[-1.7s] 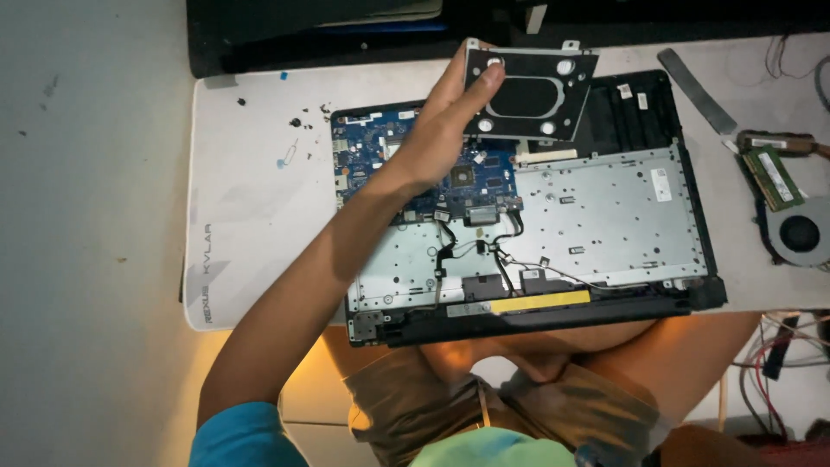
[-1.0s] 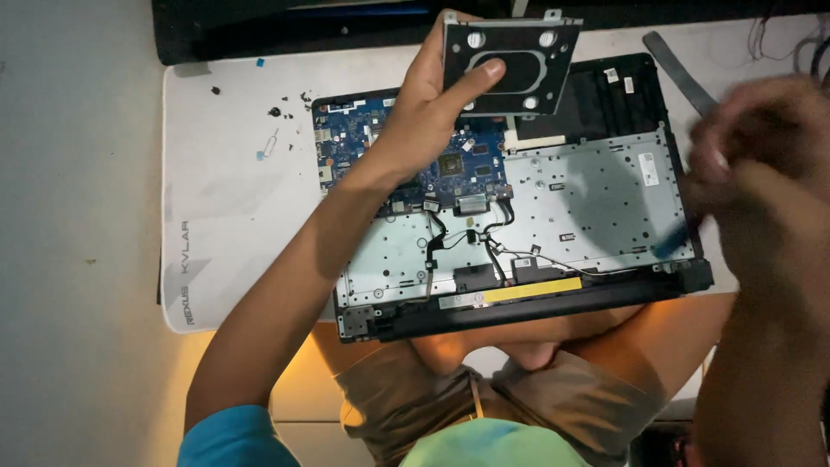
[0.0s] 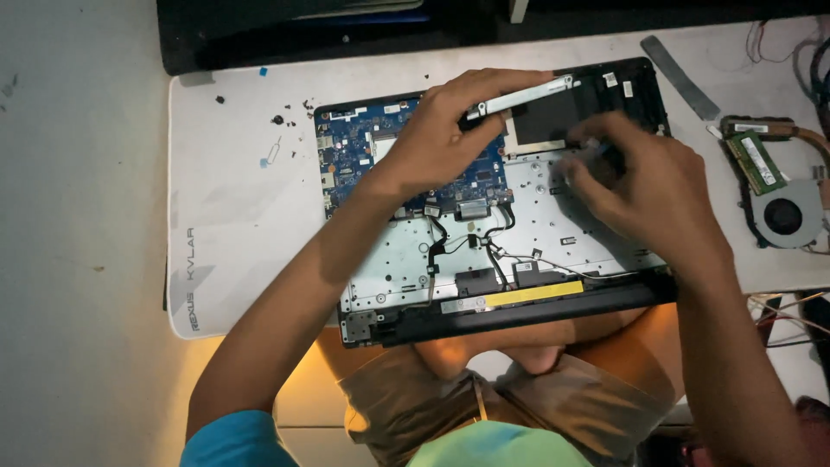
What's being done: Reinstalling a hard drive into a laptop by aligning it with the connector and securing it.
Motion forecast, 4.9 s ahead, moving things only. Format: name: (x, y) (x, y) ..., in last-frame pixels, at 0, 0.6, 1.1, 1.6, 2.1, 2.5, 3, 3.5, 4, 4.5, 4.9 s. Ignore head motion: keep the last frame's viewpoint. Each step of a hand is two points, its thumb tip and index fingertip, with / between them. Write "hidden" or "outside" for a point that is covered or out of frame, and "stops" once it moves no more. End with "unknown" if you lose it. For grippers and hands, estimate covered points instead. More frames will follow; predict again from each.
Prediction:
hard drive in metal caddy: (521, 99) (528, 100) (537, 100) (534, 100) (529, 94) (529, 95) (516, 105) (505, 112) (519, 109) (551, 117) (556, 127)
blue and black screwdriver: (599, 156) (568, 171) (653, 51) (689, 50) (636, 57) (639, 44) (611, 55) (603, 77) (619, 65) (629, 43) (638, 45)
left hand: (500, 122)/(542, 77) (495, 128)/(543, 80) (497, 130)/(544, 75) (489, 124)/(544, 85) (493, 123)/(540, 75) (496, 121)/(542, 81) (520, 126)/(535, 84) (516, 127)/(515, 98) (529, 131)/(535, 95) (543, 193)/(575, 84) (547, 211)/(580, 126)
right hand: (573, 171)/(581, 133) (560, 185)/(568, 161) (605, 44)/(613, 34) (637, 49)/(642, 30) (592, 48)/(579, 26) (586, 30)/(583, 22) (574, 31)/(566, 19) (562, 49)/(555, 39) (577, 33)/(572, 24) (588, 28)/(576, 21) (592, 21)/(581, 16)

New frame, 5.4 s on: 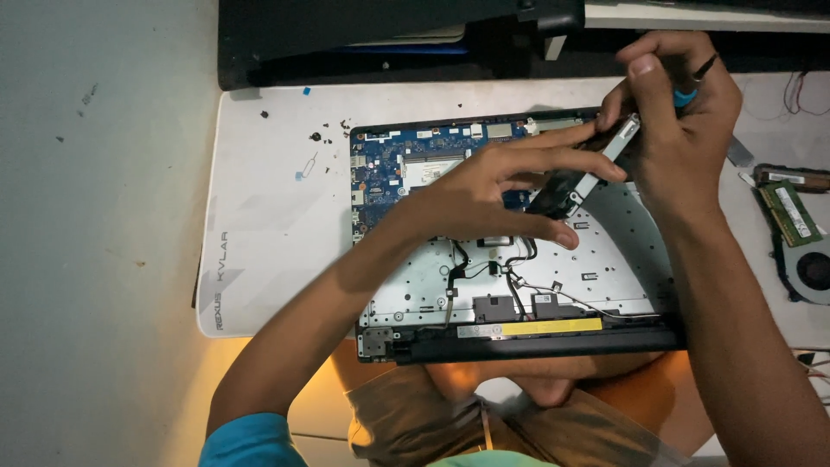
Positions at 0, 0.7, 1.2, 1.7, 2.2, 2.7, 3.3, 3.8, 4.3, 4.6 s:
hard drive in metal caddy: (590, 170) (605, 144) (608, 133) (614, 132) (608, 125) (587, 151) (574, 160) (579, 156) (595, 157) (590, 157)
blue and black screwdriver: (685, 95) (690, 84) (706, 77) (713, 83) (728, 89) (701, 120) (686, 137) (694, 126) (713, 128) (708, 132)
left hand: (568, 250)/(608, 176) (571, 192)/(617, 126) (577, 178)/(615, 121) (575, 184)/(610, 130) (555, 169)/(599, 101) (577, 209)/(590, 128) (568, 194)/(586, 136) (534, 209)/(585, 139) (560, 209)/(600, 152) (545, 200)/(596, 154)
right hand: (639, 63)/(629, 55) (649, 55)/(641, 46) (663, 54)/(654, 43) (672, 50)/(664, 40) (690, 44)/(689, 33) (680, 69)/(673, 52) (665, 88)/(656, 66) (669, 83)/(663, 56) (685, 72)/(682, 56) (679, 76)/(676, 59)

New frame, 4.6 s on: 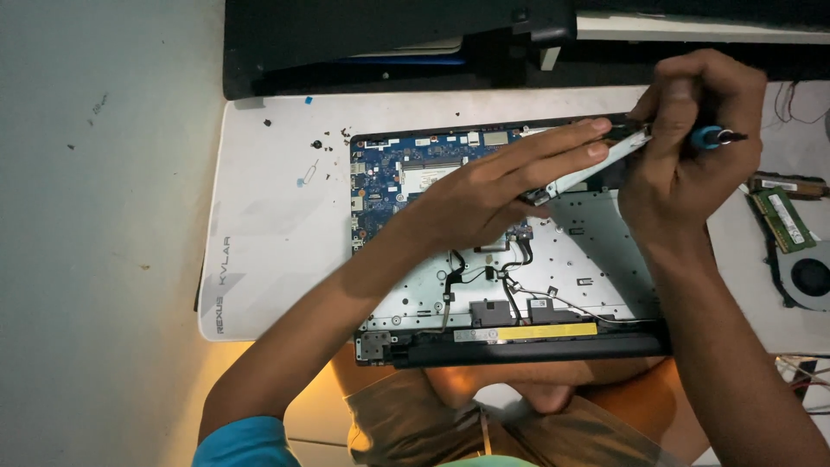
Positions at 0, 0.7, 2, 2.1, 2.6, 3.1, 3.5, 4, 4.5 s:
hard drive in metal caddy: (590, 162) (580, 179) (574, 188) (575, 187) (581, 184) (584, 182) (576, 172) (560, 159) (569, 155)
blue and black screwdriver: (705, 137) (690, 152) (675, 157) (677, 153) (685, 148) (692, 145) (681, 133) (668, 127) (701, 127)
left hand: (546, 205)/(595, 159) (564, 241)/(593, 169) (562, 260)/(596, 200) (564, 256)/(597, 198) (572, 256)/(603, 198) (576, 248)/(602, 198) (570, 218)/(595, 170) (553, 186)/(565, 141) (548, 179)/(565, 140)
right hand: (676, 83)/(673, 67) (667, 91)/(659, 79) (643, 104)/(635, 92) (645, 102)/(638, 90) (653, 93)/(648, 84) (655, 93)/(654, 82) (651, 87)/(647, 73) (634, 85)/(632, 71) (668, 81)/(658, 70)

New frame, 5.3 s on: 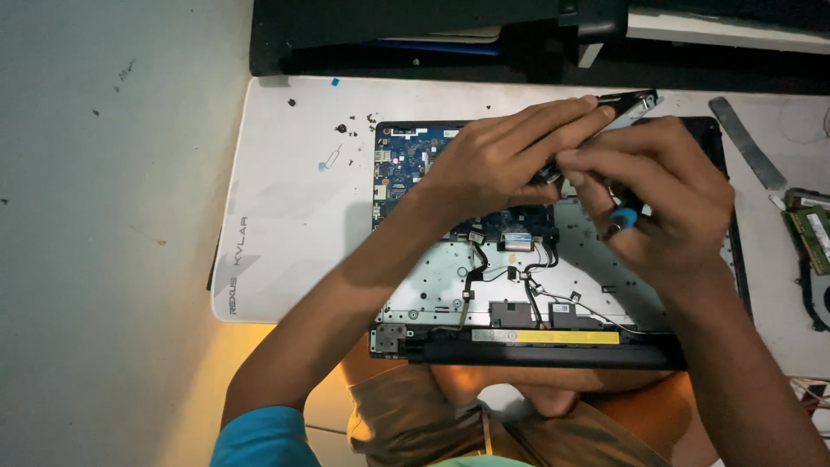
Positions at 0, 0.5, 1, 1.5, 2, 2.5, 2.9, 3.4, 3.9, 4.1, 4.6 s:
hard drive in metal caddy: (600, 132) (585, 138) (588, 143) stops
blue and black screwdriver: (625, 217) (640, 183) (640, 185) (641, 185) (630, 194) (624, 197) (624, 196) (623, 201) (624, 200) (631, 195) (633, 197)
left hand: (574, 202)/(599, 121) (574, 172)/(579, 121) (571, 172)/(574, 125) (570, 167)/(580, 123) (566, 164)/(583, 118) (571, 169)/(586, 113) (571, 171)/(587, 112) (567, 166)/(583, 111) (569, 171)/(581, 118) (569, 172)/(583, 113) (568, 171)/(585, 110)
right hand: (577, 171)/(581, 160) (572, 166)/(576, 136) (578, 170)/(580, 143) (579, 171)/(598, 150) (578, 173)/(597, 152) (580, 172)/(597, 155) (580, 169)/(597, 153) (574, 176)/(595, 161) (580, 182)/(600, 163) (591, 178)/(603, 159) (589, 184)/(604, 164)

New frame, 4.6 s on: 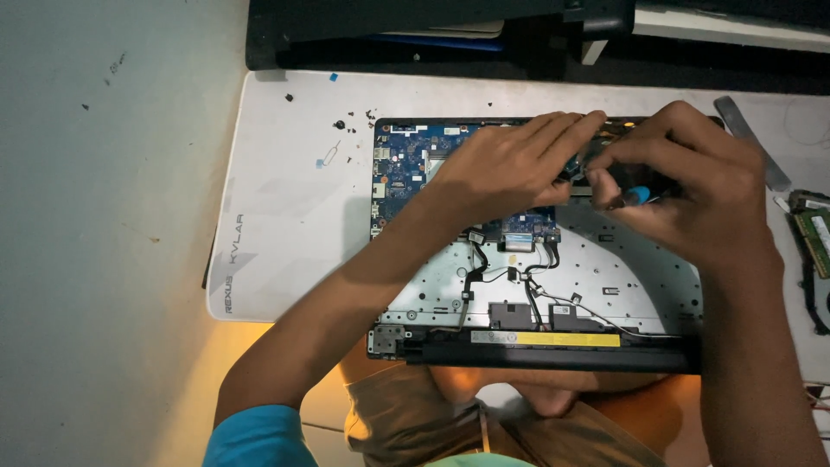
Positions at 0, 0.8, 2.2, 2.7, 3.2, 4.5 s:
hard drive in metal caddy: (593, 147) (588, 151) (577, 131) (567, 116) (566, 128) (576, 147)
blue and black screwdriver: (638, 196) (647, 184) (656, 141) (650, 113) (638, 127) (651, 208)
left hand: (572, 169)/(592, 106) (570, 182)/(586, 120) (576, 145)/(598, 138) (565, 132)/(584, 100) (565, 144)/(587, 112) (566, 170)/(600, 174)
right hand: (594, 182)/(610, 161) (600, 189)/(603, 162) (609, 148)/(624, 118) (649, 139)/(647, 87) (646, 143)/(642, 108) (639, 226)/(663, 207)

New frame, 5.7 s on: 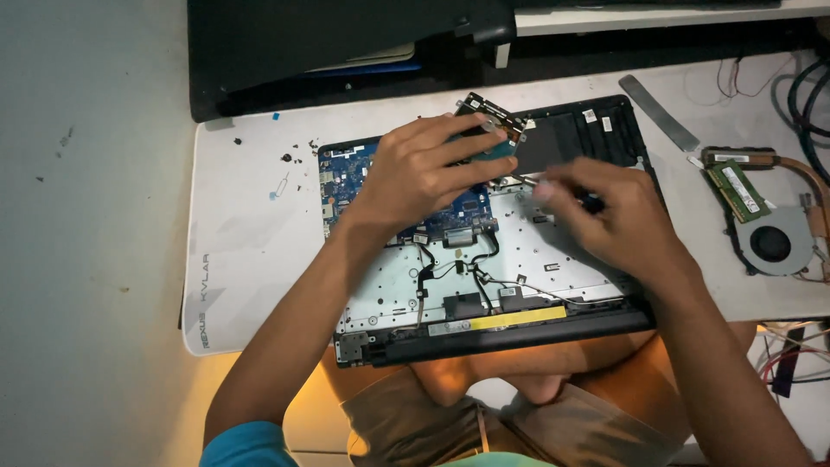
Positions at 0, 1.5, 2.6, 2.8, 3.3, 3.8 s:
hard drive in metal caddy: (480, 137) (485, 140) (498, 130) (474, 121) (468, 171) (451, 164)
blue and black screwdriver: (571, 193) (549, 201) (603, 174) (594, 158) (545, 135) (551, 189)
left hand: (490, 167)/(506, 165) (493, 169)/(511, 169) (483, 146)/(492, 121) (456, 105)/(442, 70) (479, 168)/(477, 137) (472, 160)/(474, 111)
right hand: (544, 196)/(553, 192) (535, 211)/(539, 197) (567, 177)/(570, 154) (535, 186)/(554, 137) (519, 149)/(515, 121) (541, 221)/(533, 196)

